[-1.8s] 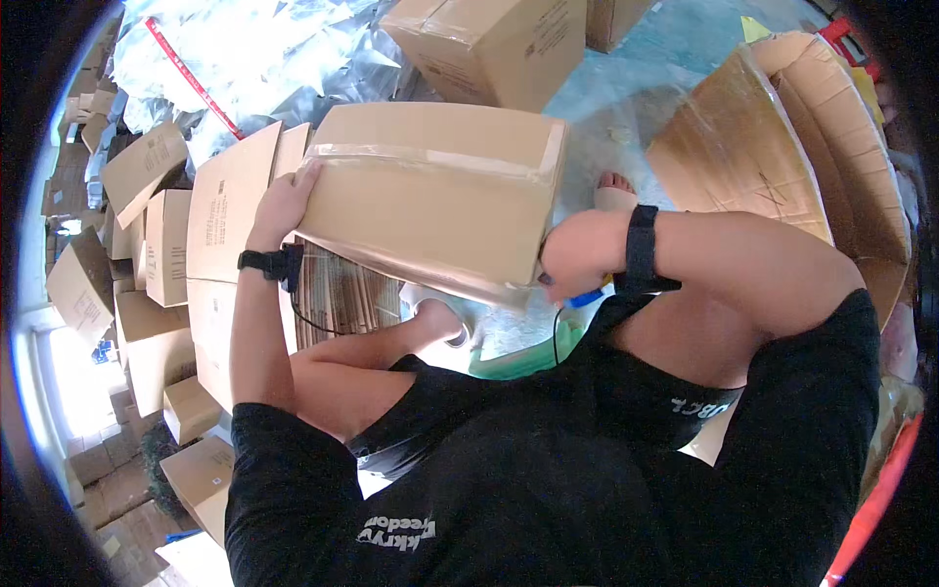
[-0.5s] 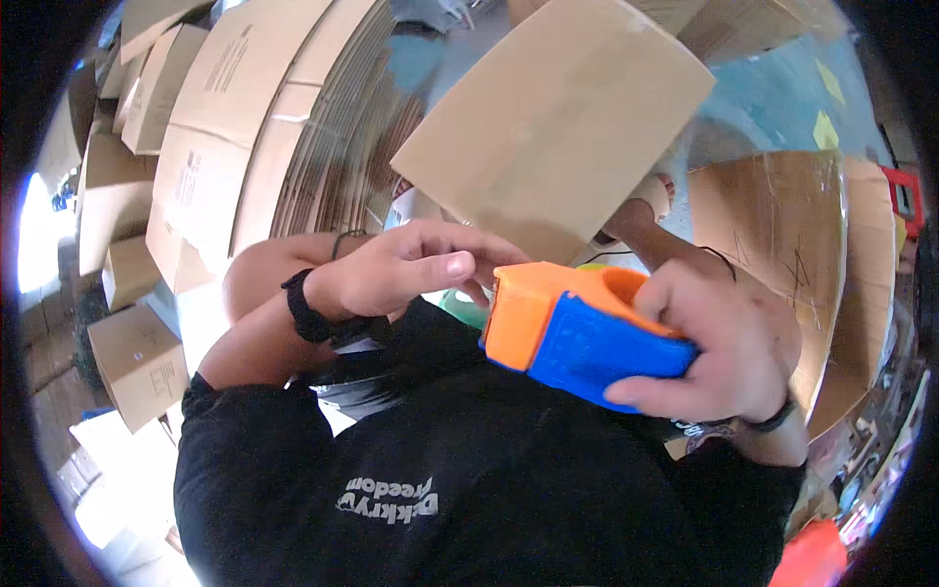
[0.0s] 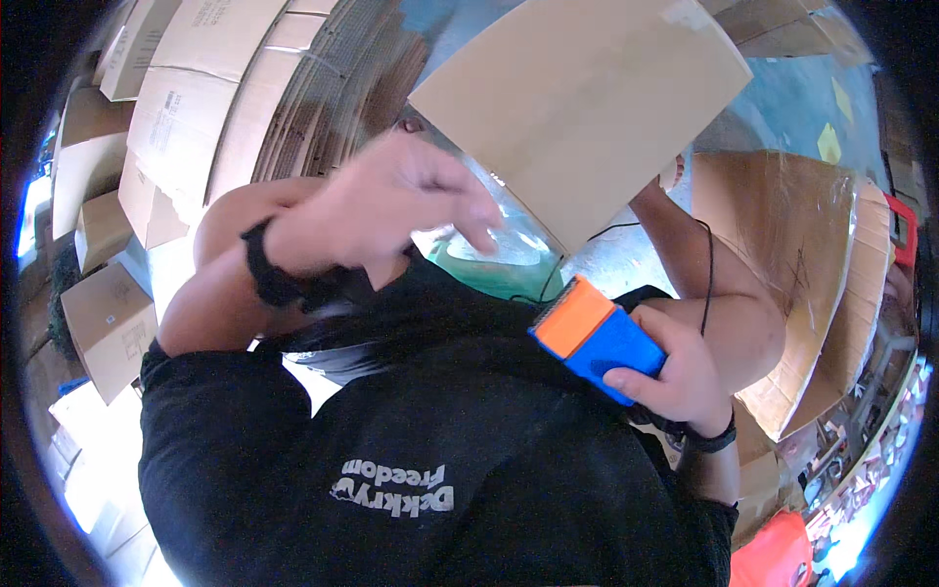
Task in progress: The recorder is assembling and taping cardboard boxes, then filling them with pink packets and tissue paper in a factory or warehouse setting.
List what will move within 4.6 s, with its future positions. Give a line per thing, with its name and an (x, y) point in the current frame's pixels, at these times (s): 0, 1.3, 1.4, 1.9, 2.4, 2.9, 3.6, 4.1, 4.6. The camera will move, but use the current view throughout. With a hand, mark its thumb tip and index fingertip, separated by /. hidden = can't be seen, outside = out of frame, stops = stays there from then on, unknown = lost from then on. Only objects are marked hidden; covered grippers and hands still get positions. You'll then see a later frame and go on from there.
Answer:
blue and orange tape dispenser: (599, 340) (556, 281) (533, 281) (533, 303) (543, 326) (545, 317) (519, 312) (592, 274) (723, 1)
taped brown cardboard box: (580, 117) (563, 109) (559, 104) (567, 116) (562, 126) (568, 124) (564, 89) (560, 77) (627, 144)
left hand: (482, 209)/(487, 224) (458, 46)/(445, 62) (454, 34)/(429, 51) (464, 43)/(443, 59) (466, 50)/(448, 60) (472, 42)/(438, 67) (466, 16)/(429, 48) (432, 1)/(427, 17) (483, 125)/(421, 93)
right hand: (604, 383)/(619, 343) (542, 245)/(589, 271) (522, 248)/(569, 271) (527, 264)/(584, 282) (545, 313)/(567, 329) (541, 289)/(550, 332) (539, 247)/(507, 300) (595, 277)/(620, 269) outside/(723, 19)

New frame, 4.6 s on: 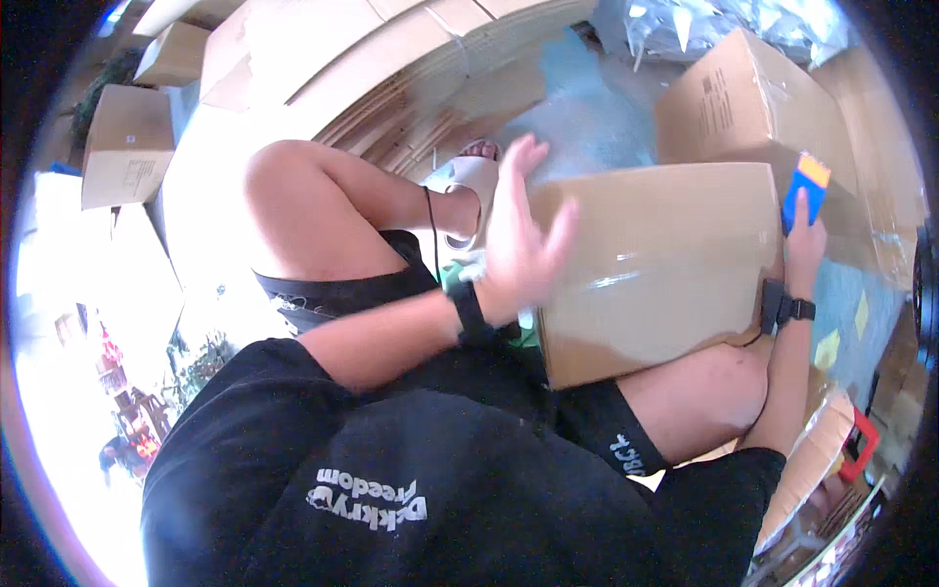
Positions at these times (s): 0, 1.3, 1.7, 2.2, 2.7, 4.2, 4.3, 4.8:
blue and orange tape dispenser: (804, 192) (800, 296) hidden hidden hidden (754, 257) (754, 253) (748, 230)
taped brown cardboard box: (656, 269) (689, 216) (754, 179) (757, 153) (872, 160) outside stops
brown cardboard carton with flaps: (301, 51) (301, 51) (301, 51) (301, 51) (301, 51) outside outside outside
left hand: (564, 198)/(531, 141) (649, 270)/(656, 166) (849, 256)/(888, 210) unknown
right hand: (800, 188)/(795, 206) (799, 290)/(780, 275) (781, 304)/(770, 282) (769, 315)/(772, 290) (811, 288)/(837, 256) (756, 276)/(762, 268) (756, 270)/(762, 263) (749, 246)/(757, 235)

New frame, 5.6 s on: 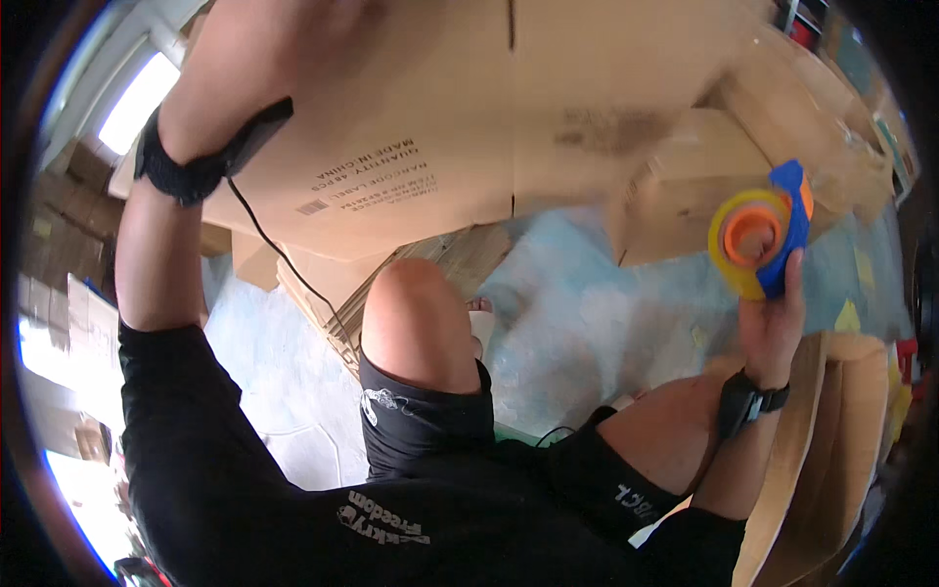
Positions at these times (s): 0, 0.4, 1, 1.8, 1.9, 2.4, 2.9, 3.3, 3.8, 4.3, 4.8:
blue and orange tape dispenser: (763, 235) (821, 284) (822, 288) (816, 228) (811, 219) (799, 232) (763, 272) (743, 292) (720, 252) (677, 238) (681, 245)
brown cardboard carton with flaps: (455, 117) (683, 231) (664, 274) (642, 269) (635, 265) (629, 254) (617, 249) (616, 244) (609, 235) (613, 231) (624, 231)
left hand: outside (751, 79)/(738, 61) (677, 238)/(687, 210) (596, 241)/(569, 237) (598, 228)/(574, 233) (597, 188)/(572, 183) (530, 175)/(511, 173) (493, 172)/(498, 164) (505, 159)/(496, 172) (547, 158)/(513, 188) (569, 240)/(575, 237)
right hand: (798, 249)/(775, 229) (831, 296)/(828, 262) (822, 281)/(815, 269) (780, 235)/(806, 254) (778, 234)/(804, 250) (771, 250)/(799, 244) (745, 305)/(761, 270) (725, 330)/(740, 290) (749, 287)/(712, 264) (703, 250)/(676, 248) (706, 250)/(678, 257)

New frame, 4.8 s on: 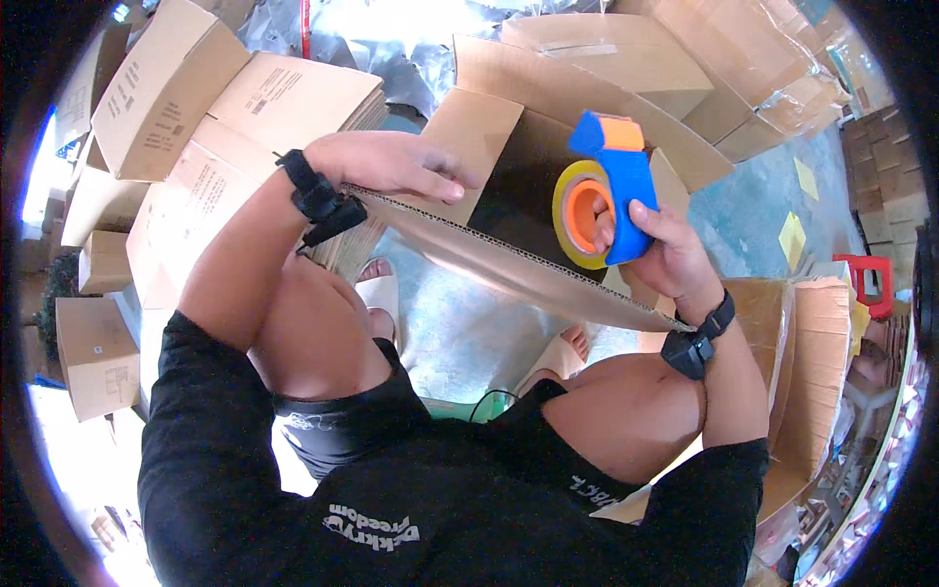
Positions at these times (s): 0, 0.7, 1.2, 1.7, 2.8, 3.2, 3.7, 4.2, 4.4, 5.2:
blue and orange tape dispenser: (607, 191) (706, 185) (667, 213) (708, 203) (581, 354) (526, 363) (597, 210) (531, 233) (465, 298) (463, 245)
brown cardboard carton with flaps: (528, 183) (566, 187) (560, 193) (535, 192) (472, 311) (469, 305) (450, 302) (468, 304) stops
left hand: (457, 199)/(468, 187) (422, 243)/(438, 206) (420, 246)/(431, 210) (451, 148)/(433, 98) (448, 134)/(437, 150) (474, 144)/(467, 149) (421, 155)/(410, 166) (445, 162)/(422, 172) (460, 153)/(435, 172) (457, 160)/(449, 144)
right hand: (642, 198)/(603, 203) (754, 174)/(705, 164) (671, 219)/(668, 221) (717, 202)/(708, 208) (587, 372)/(600, 357) (506, 373)/(561, 350) (610, 195)/(599, 224) (527, 261)/(525, 242) (469, 337)/(457, 311) (460, 281)/(448, 265)

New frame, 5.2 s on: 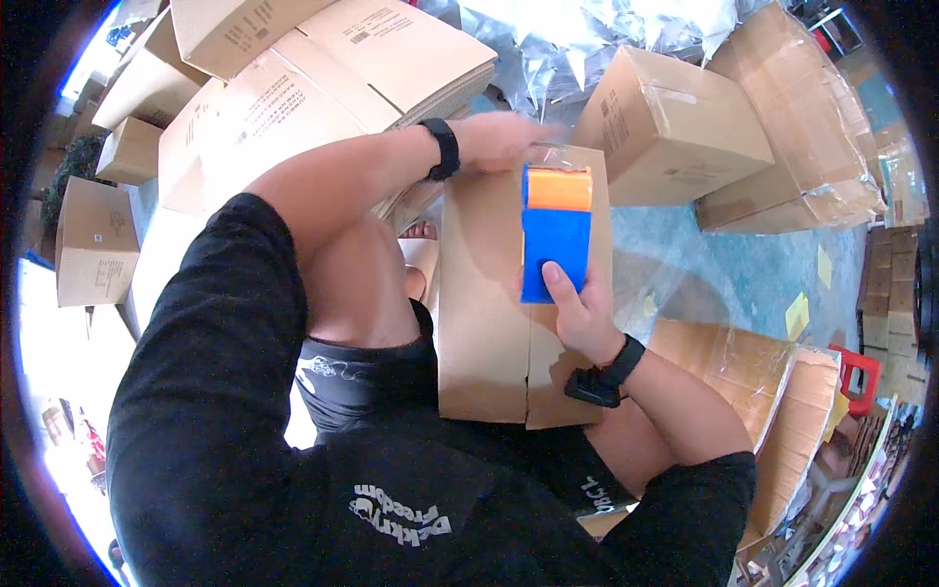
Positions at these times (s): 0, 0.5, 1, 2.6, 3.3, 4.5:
blue and orange tape dispenser: (556, 232) (544, 221) (540, 198) (532, 252) (540, 297) (553, 502)
left hand: (556, 154)/(545, 137) (574, 132)/(556, 147) (556, 121)/(538, 124) (510, 142)/(498, 134) (573, 153)/(521, 160) (538, 111)/(508, 115)
right hand: (546, 263)/(533, 245) (536, 249)/(522, 242) (532, 210)/(515, 203) (523, 264)/(506, 262) (541, 307)/(518, 310) (563, 514)/(553, 531)

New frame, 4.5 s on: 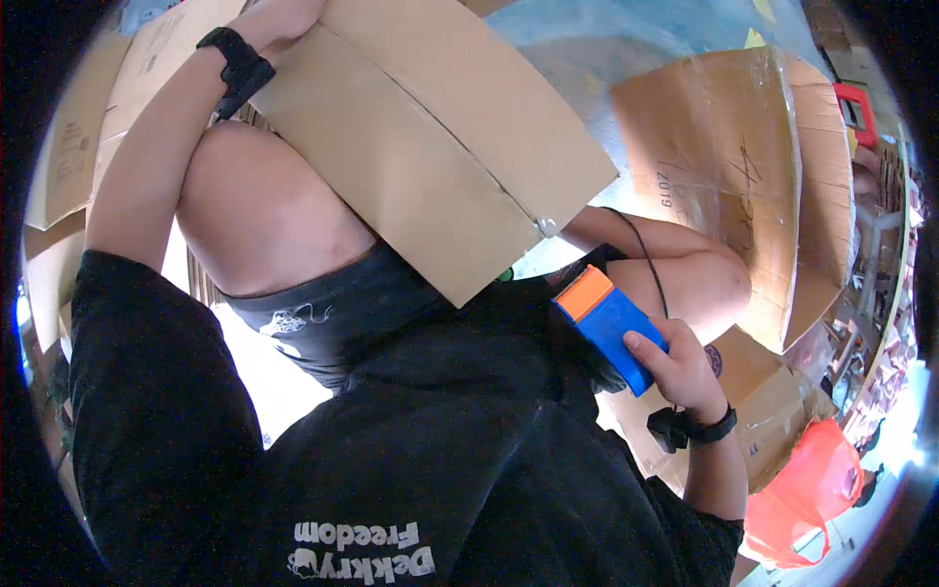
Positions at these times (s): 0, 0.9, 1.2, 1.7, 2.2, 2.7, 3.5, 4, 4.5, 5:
blue and orange tape dispenser: (609, 326) (559, 294) (536, 298) (449, 191) (524, 221) (486, 89) (511, 194) (586, 146) (572, 151) (545, 143)
brown cardboard carton with flaps: (433, 139) (430, 148) (447, 124) (393, 15) (391, 47) (368, 33) (380, 71) stops
left hand: outside (332, 2)/outside outside (476, 104)/(423, 3) (431, 155)/(466, 90) (365, 146)/(368, 77) (401, 167)/(420, 170) (262, 161)/(277, 166) (262, 158)/(274, 166) (274, 156)/(283, 165)
right hand: (627, 335)/(629, 358) (562, 261)/(560, 303) (510, 250)/(505, 264) (412, 176)/(413, 189) (534, 237)/(551, 212) (532, 109)/(510, 102) (586, 236)/(544, 187) (630, 150)/(609, 155) (595, 154)/(607, 165) (541, 122)/(574, 149)

